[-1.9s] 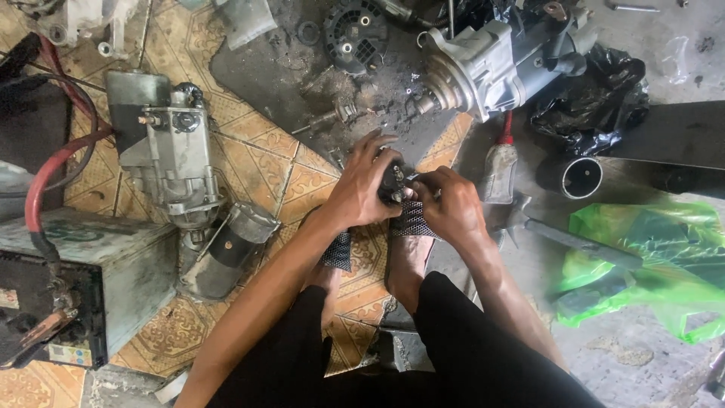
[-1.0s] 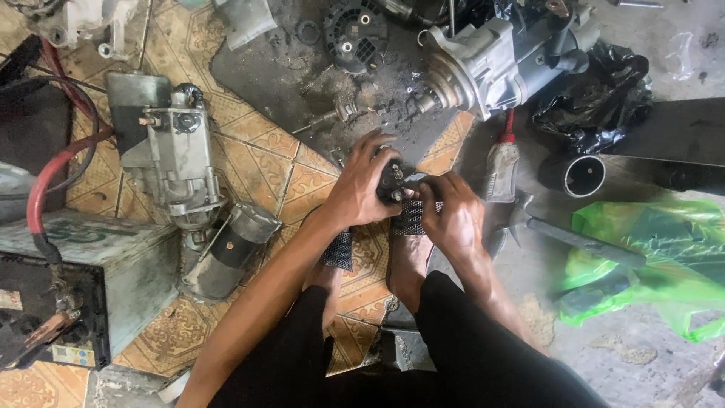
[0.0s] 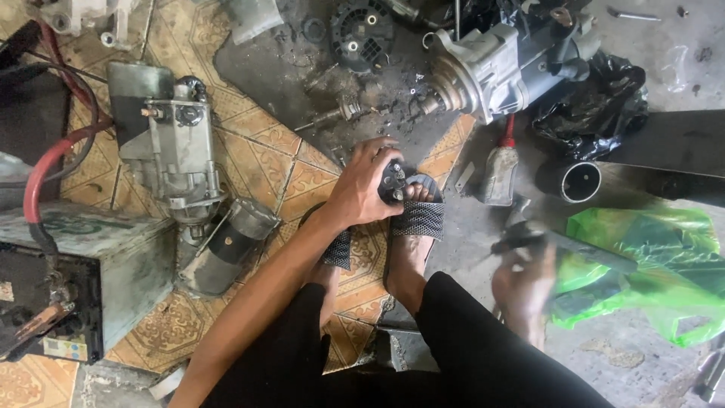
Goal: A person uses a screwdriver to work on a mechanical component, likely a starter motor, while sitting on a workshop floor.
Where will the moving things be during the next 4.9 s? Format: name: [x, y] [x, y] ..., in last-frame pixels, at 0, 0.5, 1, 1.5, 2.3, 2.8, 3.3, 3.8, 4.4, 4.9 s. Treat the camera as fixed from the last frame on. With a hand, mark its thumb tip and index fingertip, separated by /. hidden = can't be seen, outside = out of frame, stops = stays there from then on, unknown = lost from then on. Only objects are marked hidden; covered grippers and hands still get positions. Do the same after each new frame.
black cylindrical starter solenoid: [392, 184] [393, 183] [393, 183] [393, 183] [395, 184] [393, 165] [397, 156] [402, 163] [395, 166] [394, 167]
black-handled screwdriver: [514, 241] [462, 205] [456, 200] [451, 202] [429, 187] hidden hidden hidden hidden hidden
left hand: [399, 203]/[402, 155] [401, 205]/[405, 158] [401, 202]/[404, 158] [400, 202]/[405, 158] [409, 186]/[414, 176] [404, 178]/[411, 157] [405, 179]/[413, 154] [406, 189]/[415, 159] [401, 187]/[408, 161] [400, 182]/[409, 153]
right hand: [509, 246]/[525, 231] [438, 228]/[467, 189] [438, 200]/[466, 180] [431, 207]/[458, 185] [422, 205]/[438, 160] [419, 184]/[414, 145] [451, 218]/[409, 169] [411, 210]/[401, 176] [425, 216]/[391, 172] [432, 210]/[390, 171]

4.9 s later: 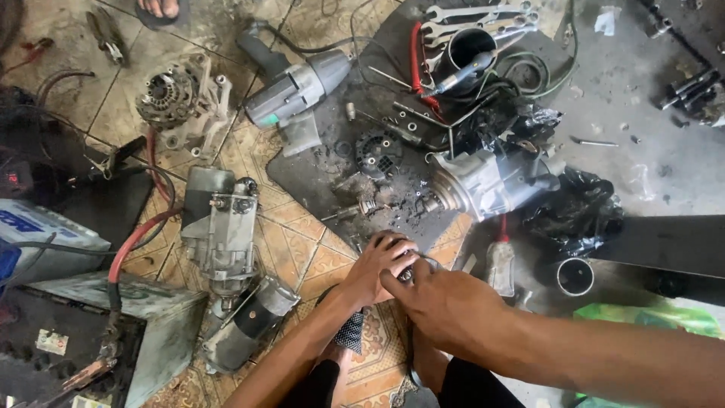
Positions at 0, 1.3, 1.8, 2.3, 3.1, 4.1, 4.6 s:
left hand: [410, 286]/[417, 260] [410, 292]/[411, 258] [402, 294]/[410, 257] [404, 291]/[409, 255] [403, 280]/[409, 250] [393, 294]/[406, 260] [407, 292]/[409, 261]
right hand: [434, 305]/[398, 271] [426, 289]/[385, 260] [419, 281]/[399, 252] [408, 306]/[397, 266] [431, 286]/[393, 261] [412, 279]/[421, 279] [491, 306]/[487, 297]

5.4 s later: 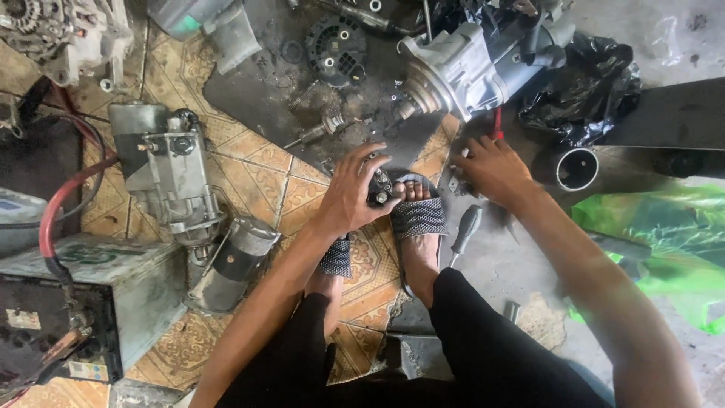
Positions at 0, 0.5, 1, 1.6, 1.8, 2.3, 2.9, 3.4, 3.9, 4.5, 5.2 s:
black cylindrical starter solenoid: [379, 188] [380, 188] [380, 185] [382, 185] [382, 185] [385, 184] [382, 182] [373, 189] [371, 186] [365, 185] [365, 215]
small flat metal strip: [455, 181] [451, 178] [411, 178] [409, 178] [408, 177] [408, 177] [408, 176] [408, 176] [435, 184] [426, 150] [426, 150]
left hand: [399, 196]/[393, 156] [398, 196]/[388, 153] [403, 198]/[376, 154] [402, 199]/[376, 158] [401, 198]/[377, 157] [405, 195]/[377, 157] [408, 194]/[378, 156] [404, 201]/[368, 164] [402, 207]/[366, 157] [383, 210]/[362, 148] [384, 256]/[372, 164]
right hand: [464, 179]/[462, 162] [462, 177]/[463, 164] [411, 192]/[414, 185] [409, 190]/[412, 185] [404, 193]/[408, 188] [407, 189]/[409, 187] [407, 188]/[409, 186] [416, 184]/[418, 180] [416, 176]/[416, 171] [462, 218]/[484, 209] [474, 228]/[509, 210]

